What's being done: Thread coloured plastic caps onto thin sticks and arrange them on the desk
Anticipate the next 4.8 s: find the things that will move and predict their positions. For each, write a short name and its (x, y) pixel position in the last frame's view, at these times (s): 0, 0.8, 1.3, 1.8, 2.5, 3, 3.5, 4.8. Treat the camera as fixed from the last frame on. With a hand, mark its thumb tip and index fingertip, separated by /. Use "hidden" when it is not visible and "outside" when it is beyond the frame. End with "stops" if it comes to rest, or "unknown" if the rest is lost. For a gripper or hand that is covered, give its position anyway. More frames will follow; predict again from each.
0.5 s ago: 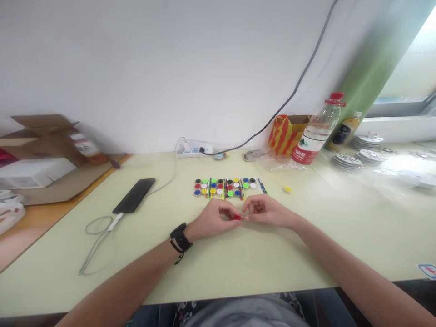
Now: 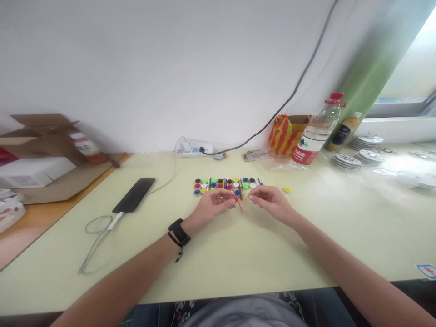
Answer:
red plastic cap: (236, 198) (237, 202) (237, 199) (239, 208) (266, 187) hidden hidden hidden
thin red stick: (239, 203) (239, 205) (238, 200) (239, 207) (267, 176) (277, 183) (286, 182) (285, 184)
left hand: (236, 203)/(235, 197) (236, 203)/(236, 197) (236, 201)/(237, 197) (239, 209)/(240, 203) (242, 211)/(241, 209) (242, 212)/(240, 213) (242, 212)/(241, 213) (245, 216)/(243, 217)
right hand: (250, 197)/(248, 197) (245, 205)/(260, 213) (246, 202)/(254, 210) (242, 208)/(245, 214) (266, 182)/(267, 189) (277, 191)/(282, 196) (288, 188)/(293, 194) (266, 191)/(264, 190)

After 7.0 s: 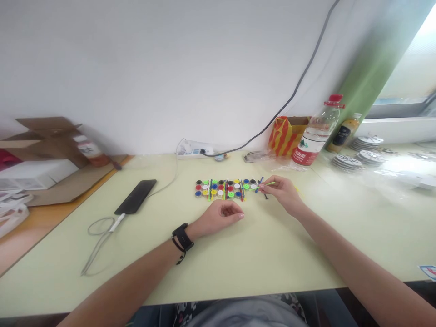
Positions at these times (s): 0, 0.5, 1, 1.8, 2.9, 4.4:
green plastic cap: (247, 186) (247, 186) (247, 186) (247, 186) (247, 186) (236, 208)
thin green stick: (270, 184) (267, 187) (267, 188) (267, 189) hidden (239, 203)
left hand: (245, 217)/(243, 218) (245, 218)/(244, 218) (245, 217)/(244, 219) (244, 216)/(243, 218) (244, 216)/(243, 219) (243, 213)/(241, 206)
right hand: (261, 186)/(264, 187) (256, 187)/(260, 188) (256, 187)/(260, 188) (258, 188)/(260, 188) (260, 194)/(255, 192) (250, 207)/(245, 200)

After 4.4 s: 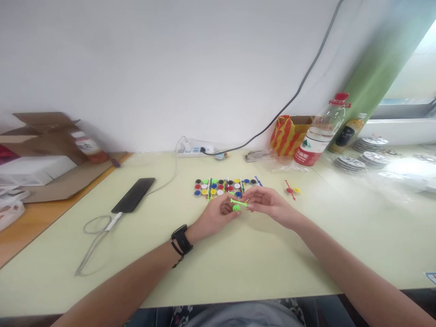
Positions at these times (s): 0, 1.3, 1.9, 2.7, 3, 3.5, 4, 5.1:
thin green stick: (240, 203) (235, 214) (235, 213) (241, 213) (242, 217) (242, 211) (240, 206) (242, 205)
left hand: (243, 214)/(242, 206) (242, 217)/(241, 210) (243, 216)/(245, 209) (242, 218)/(242, 216) (244, 217)/(246, 212) (239, 206)/(237, 201) stops
right hand: (250, 208)/(246, 201) (246, 216)/(247, 217) (247, 215)/(249, 217) (247, 212)/(249, 215) (249, 203)/(248, 201) (250, 204)/(253, 173) (248, 204)/(244, 198) (246, 209)/(245, 202)

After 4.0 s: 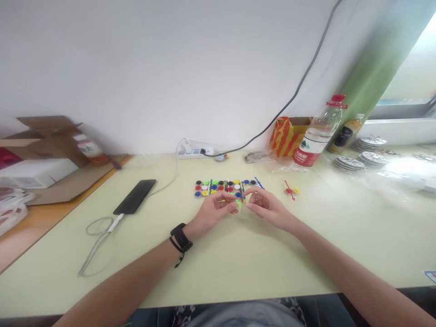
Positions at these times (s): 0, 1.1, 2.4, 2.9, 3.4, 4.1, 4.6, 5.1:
right hand: (248, 205)/(244, 199) (246, 210)/(245, 203) (248, 208)/(243, 201) (247, 208)/(242, 192) (243, 212)/(246, 208) (247, 203)/(244, 209) (245, 211)/(243, 201) (246, 210)/(245, 184)

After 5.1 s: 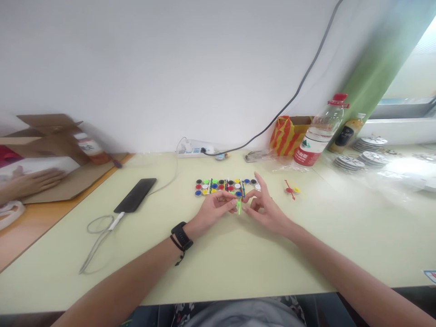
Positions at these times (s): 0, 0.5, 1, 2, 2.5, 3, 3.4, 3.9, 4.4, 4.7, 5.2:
green plastic cap: (238, 203) (238, 203) (238, 204) (238, 204) (237, 203) (240, 205) (242, 206) (248, 198) (266, 195) (276, 193) (290, 190)
thin green stick: (240, 206) (241, 207) (240, 206) (241, 204) (238, 207) (242, 208) (245, 212) (252, 193) (267, 192) (276, 192) (291, 192)
left hand: (239, 203)/(238, 200) (238, 203)/(239, 201) (238, 202)/(237, 200) (238, 203)/(238, 201) (236, 200)/(236, 199) (239, 205)/(239, 202) (240, 205)/(241, 205) (236, 197)/(243, 205) (237, 199)/(244, 210) stops
right hand: (246, 208)/(245, 183) (245, 208)/(242, 200) (246, 208)/(246, 180) (247, 210)/(243, 188) (248, 210)/(266, 224) (242, 212)/(244, 215) (245, 213)/(239, 203) (254, 200)/(257, 205) (284, 190)/(290, 195) (285, 184)/(288, 182) (264, 194)/(263, 185)

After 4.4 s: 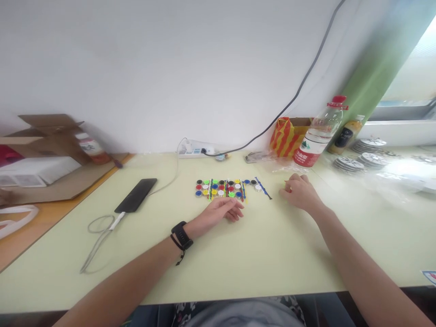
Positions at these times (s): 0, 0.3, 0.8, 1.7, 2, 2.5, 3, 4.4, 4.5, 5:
green plastic cap: (264, 195) (274, 194) (290, 191) stops
thin green stick: (266, 193) (275, 193) (291, 193) stops
white plastic cap: (258, 187) (258, 187) (258, 187) (258, 187) (258, 187) (258, 187) (258, 187) (238, 213) stops
thin white stick: hidden hidden hidden hidden (262, 189) (268, 182) (266, 189) (248, 204) (244, 205) (234, 214)
left hand: (238, 199)/(244, 210) (238, 200)/(244, 211) (241, 202)/(245, 212) (241, 204)/(246, 213) (242, 204)/(245, 214) (242, 205)/(246, 214) (243, 206)/(246, 214) (245, 219)/(241, 215) stops
right hand: (284, 191)/(290, 196) (285, 185)/(288, 183) (264, 194)/(263, 185) (262, 192)/(258, 188) (263, 192)/(261, 193) (270, 188)/(266, 182) (269, 192)/(264, 192) (256, 204)/(253, 211) (253, 205)/(248, 213) (244, 212)/(238, 210)

